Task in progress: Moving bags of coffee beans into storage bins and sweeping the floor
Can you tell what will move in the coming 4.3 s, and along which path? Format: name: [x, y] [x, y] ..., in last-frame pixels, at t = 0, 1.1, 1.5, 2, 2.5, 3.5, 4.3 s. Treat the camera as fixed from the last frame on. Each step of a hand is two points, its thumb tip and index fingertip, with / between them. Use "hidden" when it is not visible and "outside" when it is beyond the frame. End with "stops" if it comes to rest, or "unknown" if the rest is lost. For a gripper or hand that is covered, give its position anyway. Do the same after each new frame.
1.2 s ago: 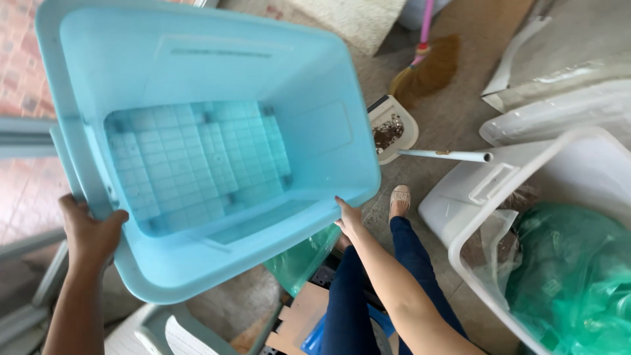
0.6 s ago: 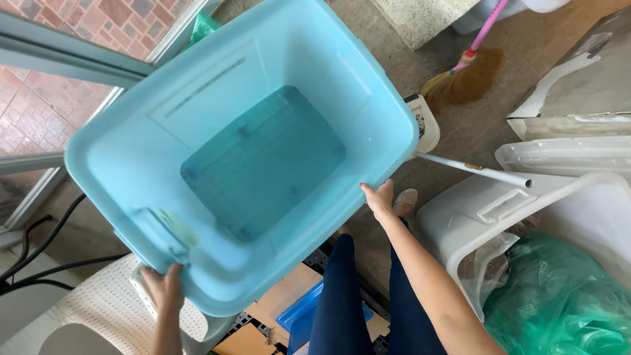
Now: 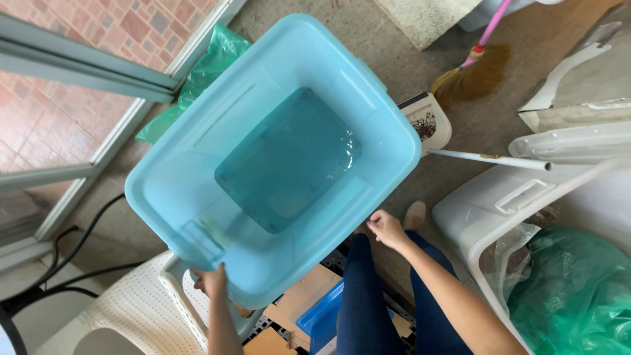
light blue plastic storage bin: [274, 161] [520, 226] [520, 226] hidden hidden hidden hidden
left hand: [224, 261]/[194, 265] [547, 343]/[554, 325] [589, 348]/[585, 335] outside outside outside outside
right hand: [368, 222]/[370, 221] outside outside outside outside outside outside

